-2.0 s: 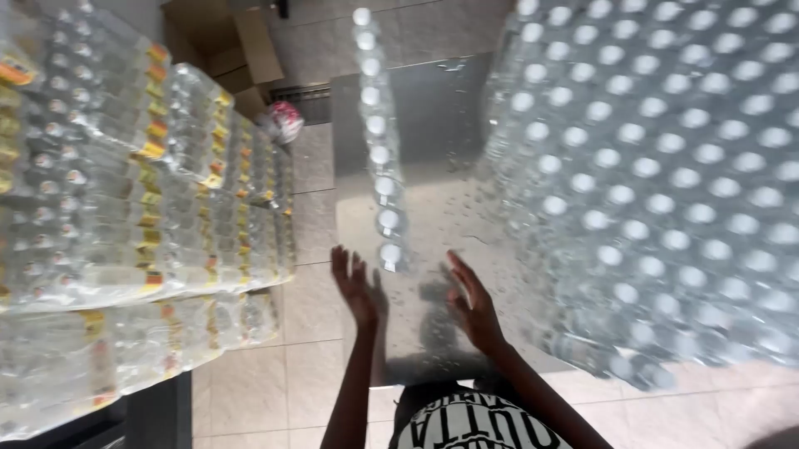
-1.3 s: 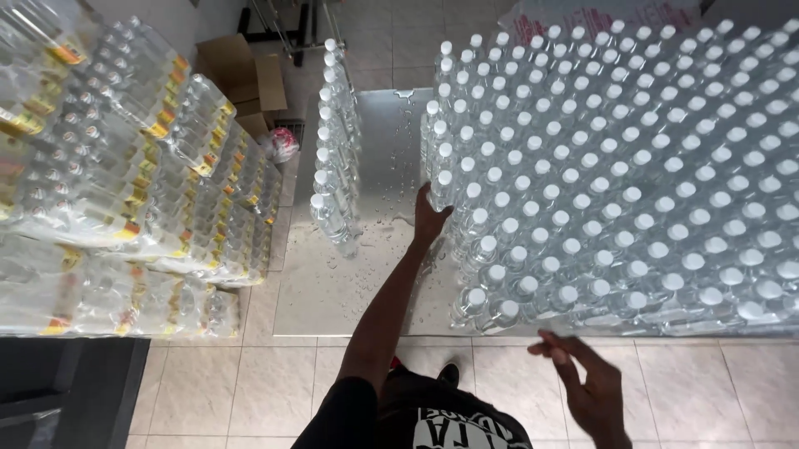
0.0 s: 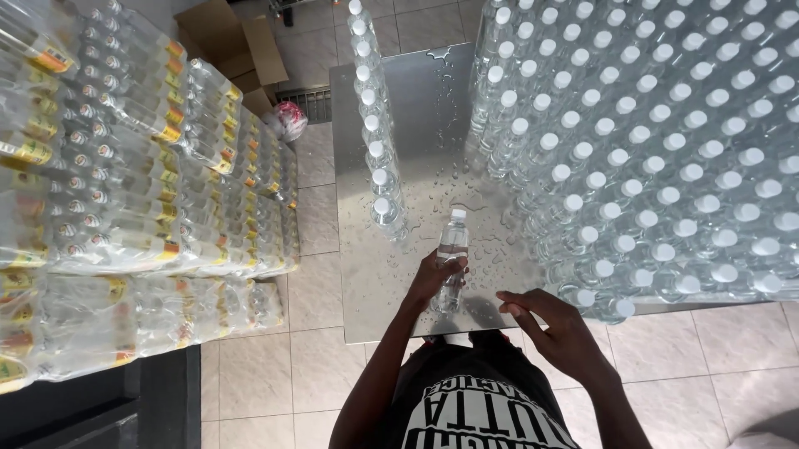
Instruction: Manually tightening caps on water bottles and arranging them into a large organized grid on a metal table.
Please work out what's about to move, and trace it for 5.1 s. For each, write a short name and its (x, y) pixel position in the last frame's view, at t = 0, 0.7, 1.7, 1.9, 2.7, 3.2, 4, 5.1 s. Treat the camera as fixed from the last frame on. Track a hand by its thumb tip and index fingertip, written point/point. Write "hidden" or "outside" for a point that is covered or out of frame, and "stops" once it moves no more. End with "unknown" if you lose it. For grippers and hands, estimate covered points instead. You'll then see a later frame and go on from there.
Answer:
clear water bottle with white cap: (452, 258) (476, 286) (476, 308) (466, 332) (457, 314) (447, 279) (395, 241) (394, 239)
left hand: (465, 260)/(463, 251) (478, 312)/(494, 274) (469, 327)/(494, 309) (457, 347)/(502, 340) (455, 314)/(491, 306) (464, 294)/(455, 254) (421, 240)/(375, 228) (502, 294)/(494, 239)
right hand: (513, 312)/(498, 294) (528, 259)/(509, 241) (525, 277)/(550, 289) (526, 326)/(523, 296) (497, 241)/(528, 260) (491, 240)/(514, 263) (590, 218)/(604, 213) (532, 239)/(522, 217)

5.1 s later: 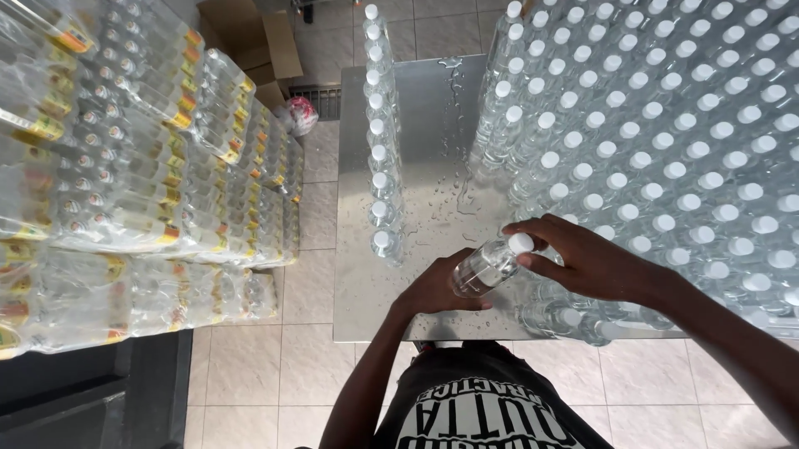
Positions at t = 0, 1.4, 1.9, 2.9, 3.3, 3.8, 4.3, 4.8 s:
clear water bottle with white cap: (487, 267) (468, 353) (458, 362) (427, 296) (384, 287) (388, 279) stops
clear water bottle with white cap: hidden hidden hidden hidden hidden (551, 312) (527, 291) (483, 281)
left hand: (489, 310)/(487, 254) (433, 377)/(484, 364) (433, 386)/(489, 383) (449, 313)/(415, 282) (416, 288)/(375, 270) (416, 283)/(357, 280) (545, 318)/(521, 282) (503, 282)/(496, 283)
right hand: (521, 259)/(514, 236) (516, 380)/(522, 336) (513, 351)/(519, 338) (442, 271)/(439, 270) (533, 281)/(534, 267) (553, 318)/(567, 304) (560, 255)/(548, 218) (627, 258)/(608, 242)

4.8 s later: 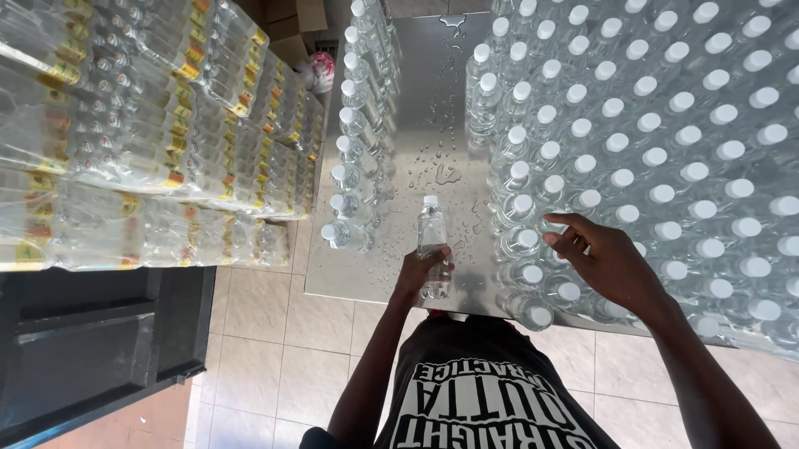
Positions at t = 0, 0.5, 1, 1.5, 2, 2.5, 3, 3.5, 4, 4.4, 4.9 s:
clear water bottle with white cap: (433, 247) (418, 246) (402, 277) (402, 300) (376, 326) (400, 309) (368, 278) (340, 262) stops
clear water bottle with white cap: hidden hidden hidden hidden hidden hidden hidden hidden (481, 103) (465, 129) (435, 218)
left hand: (449, 250)/(449, 251) (437, 277)/(434, 253) (407, 315)/(417, 272) (394, 327)/(434, 293) (373, 338)/(425, 345) (407, 329)/(420, 312) (393, 296)/(370, 264) (372, 262)/(336, 250) (356, 292)/(332, 294) (408, 278)/(404, 262) (453, 234)/(455, 207)
right hand: (550, 238)/(543, 221) (469, 240)/(470, 209) (448, 254)/(475, 283) (462, 297)/(476, 281) (424, 345)/(425, 303) (449, 249)/(475, 280) (387, 254)/(414, 280) (529, 172)/(554, 187) (499, 113)/(511, 90) (465, 115)/(477, 94) (463, 159)/(464, 133)

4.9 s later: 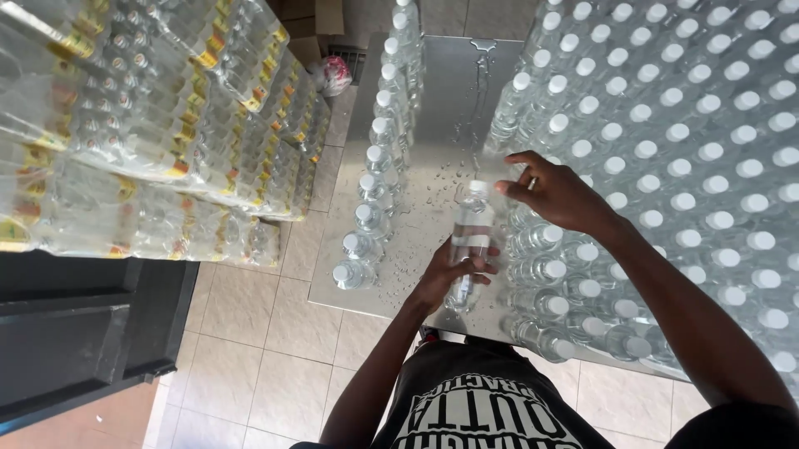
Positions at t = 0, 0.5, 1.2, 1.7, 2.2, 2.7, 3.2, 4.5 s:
clear water bottle with white cap: (469, 243) (460, 249) (470, 254) (457, 274) (454, 289) (437, 298) (441, 294) (443, 19)
left hand: (485, 261)/(484, 233) (472, 250)/(468, 240) (478, 287)/(479, 247) (441, 312)/(458, 252) (433, 323)/(468, 273) (407, 325)/(455, 318) (424, 314)/(471, 303) (362, 199)/(322, 161)
right hand: (506, 187)/(506, 161) (611, 232)/(599, 218) (526, 232)/(513, 201) (494, 248)/(529, 288) (498, 288)/(507, 274) (472, 300)/(473, 261) (486, 234)/(502, 259) (435, 2)/outside

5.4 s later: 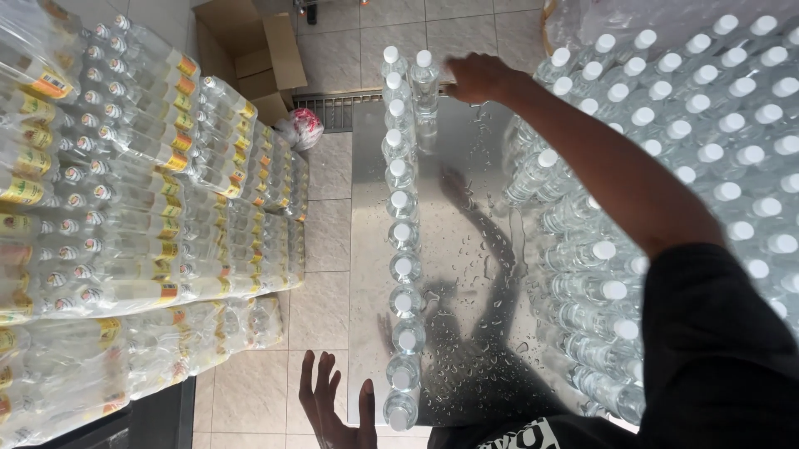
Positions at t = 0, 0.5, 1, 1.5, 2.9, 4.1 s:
clear water bottle with white cap: hidden (523, 208) (532, 340) (498, 335) (541, 404) (532, 439)
left hand: (369, 385)/(327, 358) (500, 393)/(490, 345) (552, 369)/(544, 318) (515, 333)/(510, 320) outside/(546, 384) outside/(565, 396)
right hand: (442, 89)/(450, 68) (520, 189)/(524, 165) (539, 298)/(527, 272) (614, 305)/(600, 288) (588, 409)/(579, 366) (573, 369)/(595, 384)

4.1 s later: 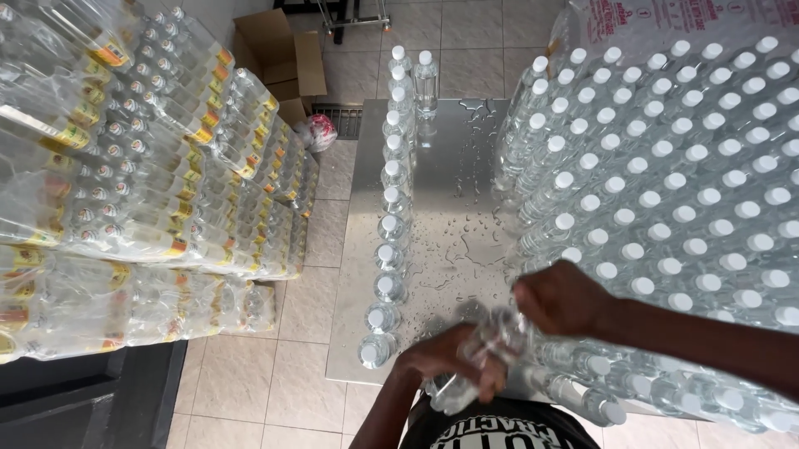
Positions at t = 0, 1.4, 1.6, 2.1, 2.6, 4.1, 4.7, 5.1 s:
clear water bottle with white cap: (481, 359) (436, 107) (434, 99) stops
clear water bottle with white cap: hidden hidden hidden hidden (516, 116) (466, 291) (487, 297) (500, 318)
left hand: (487, 388)/(516, 332) (363, 272)/(329, 244) (350, 277)/(316, 251) (355, 279)/(326, 254) (362, 294)/(338, 266) (489, 288)/(475, 290) (513, 333)/(485, 292) (508, 356)/(494, 306)
right hand: (517, 290)/(538, 312) (431, 89)/(438, 82) (428, 83)/(433, 73) (426, 79)/(431, 66) (526, 93)/(533, 106) (577, 250)/(565, 238) (523, 274)/(508, 254) (538, 311)/(535, 291)

